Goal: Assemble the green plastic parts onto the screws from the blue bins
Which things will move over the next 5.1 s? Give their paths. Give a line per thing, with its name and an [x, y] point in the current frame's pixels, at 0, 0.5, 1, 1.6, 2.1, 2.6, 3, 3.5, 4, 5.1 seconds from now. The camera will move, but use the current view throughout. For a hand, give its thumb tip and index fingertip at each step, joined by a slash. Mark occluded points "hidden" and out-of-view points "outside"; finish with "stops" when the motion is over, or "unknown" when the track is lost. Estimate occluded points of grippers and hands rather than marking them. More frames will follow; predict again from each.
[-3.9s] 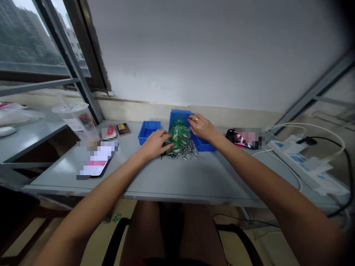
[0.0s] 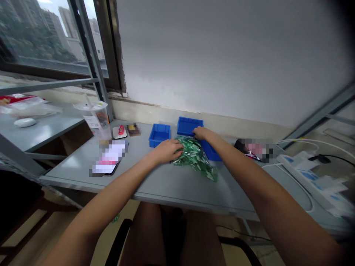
small translucent green bag: hidden hidden hidden [192, 134] [188, 141] [191, 139] [191, 140] [190, 138] [193, 136] [194, 136]
left hand: [183, 152]/[183, 151] [181, 151]/[184, 147] [178, 147]/[182, 146] [186, 132]/[186, 130] [190, 131]/[193, 131] [188, 139]/[186, 141] [189, 139]/[187, 135] [188, 137]/[185, 139] [191, 138]/[187, 140] [193, 142]/[192, 142]
right hand: [197, 136]/[193, 135] [194, 133]/[192, 130] [189, 156]/[188, 148] [194, 136]/[192, 134] [189, 142]/[188, 143] [193, 142]/[196, 144] [193, 141]/[195, 146] [194, 141]/[196, 131] [193, 141]/[194, 141] [195, 141]/[196, 137]

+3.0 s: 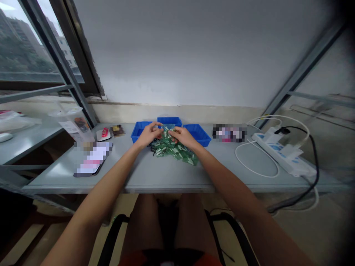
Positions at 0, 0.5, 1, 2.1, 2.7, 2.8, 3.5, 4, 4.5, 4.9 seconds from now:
small translucent green bag: [167, 131] [166, 129] [167, 127] [168, 127] [168, 126] [167, 126] [165, 134] [167, 134] [169, 136] [168, 140]
left hand: [164, 130]/[163, 127] [163, 129]/[162, 131] [166, 129]/[164, 132] [167, 132]/[167, 132] [168, 128]/[168, 131] [168, 129]/[168, 130] [163, 137]/[153, 143] [157, 129]/[153, 137] [167, 150]/[163, 144] [167, 150]/[164, 137]
right hand: [168, 131]/[172, 136] [169, 131]/[171, 122] [168, 132]/[170, 131] [169, 131]/[170, 127] [170, 128]/[170, 127] [169, 129]/[169, 128] [166, 135]/[165, 134] [169, 134]/[167, 133] [172, 137]/[168, 135] [170, 143]/[165, 141]

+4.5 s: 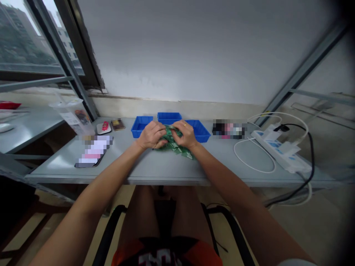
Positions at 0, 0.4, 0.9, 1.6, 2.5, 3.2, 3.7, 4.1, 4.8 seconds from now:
small translucent green bag: [169, 130] [167, 133] [167, 131] [168, 123] [167, 122] [166, 121] [168, 123] [167, 121] hidden
left hand: [167, 143]/[163, 138] [166, 143]/[164, 130] [166, 152]/[170, 130] [163, 123]/[164, 126] [165, 123]/[164, 122] [164, 122]/[163, 126] [165, 121]/[167, 121] [167, 125]/[165, 118] [167, 139]/[163, 137]
right hand: [172, 130]/[168, 128] [170, 137]/[165, 135] [169, 136]/[163, 137] [170, 123]/[173, 133] [170, 125]/[169, 120] [170, 124]/[168, 125] [175, 119]/[172, 121] [171, 125]/[169, 123] [191, 119]/[189, 115]

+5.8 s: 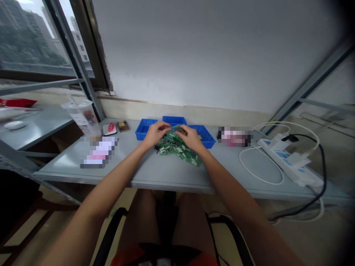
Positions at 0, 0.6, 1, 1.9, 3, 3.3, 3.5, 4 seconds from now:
left hand: [171, 129]/[170, 127] [172, 132]/[172, 134] [171, 132]/[174, 133] [173, 140]/[171, 131] [171, 130]/[169, 130] stops
right hand: [176, 133]/[175, 130] [175, 134]/[174, 134] [178, 129]/[172, 133] [174, 140]/[172, 132] [181, 128]/[180, 128] [178, 129]/[179, 126] [173, 133]/[173, 128] [179, 129]/[181, 122]

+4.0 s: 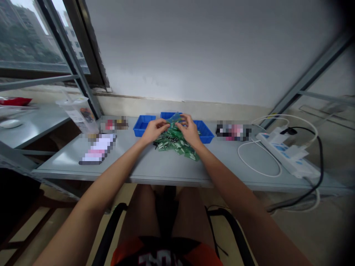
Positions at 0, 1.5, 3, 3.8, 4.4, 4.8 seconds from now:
small translucent green bag: [174, 120] [172, 122] [190, 122] hidden hidden hidden
left hand: [170, 125]/[169, 127] [166, 118]/[169, 122] [164, 136]/[161, 138] [172, 127]/[171, 123] [171, 129]/[171, 115] [172, 130]/[171, 123]
right hand: [176, 123]/[179, 116] [182, 119]/[177, 120] [187, 119]/[185, 120] [176, 125]/[179, 125] [180, 120]/[181, 119] [174, 128]/[173, 121]

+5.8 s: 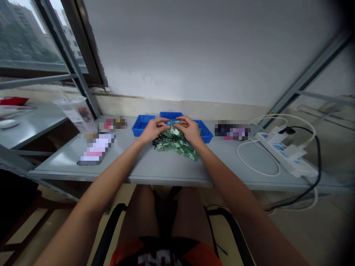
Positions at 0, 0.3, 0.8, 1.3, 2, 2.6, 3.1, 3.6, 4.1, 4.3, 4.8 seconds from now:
left hand: [170, 128]/[170, 122] [169, 125]/[166, 125] [169, 123]/[169, 119] [169, 124]/[168, 124] [171, 127]/[171, 124] [173, 129]/[175, 126] [167, 123]/[168, 118] [168, 125]/[168, 125] [168, 123]/[168, 122] [167, 122]/[167, 120] [166, 120]/[165, 117]
right hand: [174, 124]/[175, 119] [174, 125]/[177, 124] [177, 123]/[175, 122] [176, 123]/[177, 122] [172, 127]/[171, 124] [172, 126]/[170, 126] [174, 126]/[172, 123] [174, 125]/[173, 121] [175, 125]/[175, 121] [175, 127]/[173, 121] [175, 127]/[179, 124]

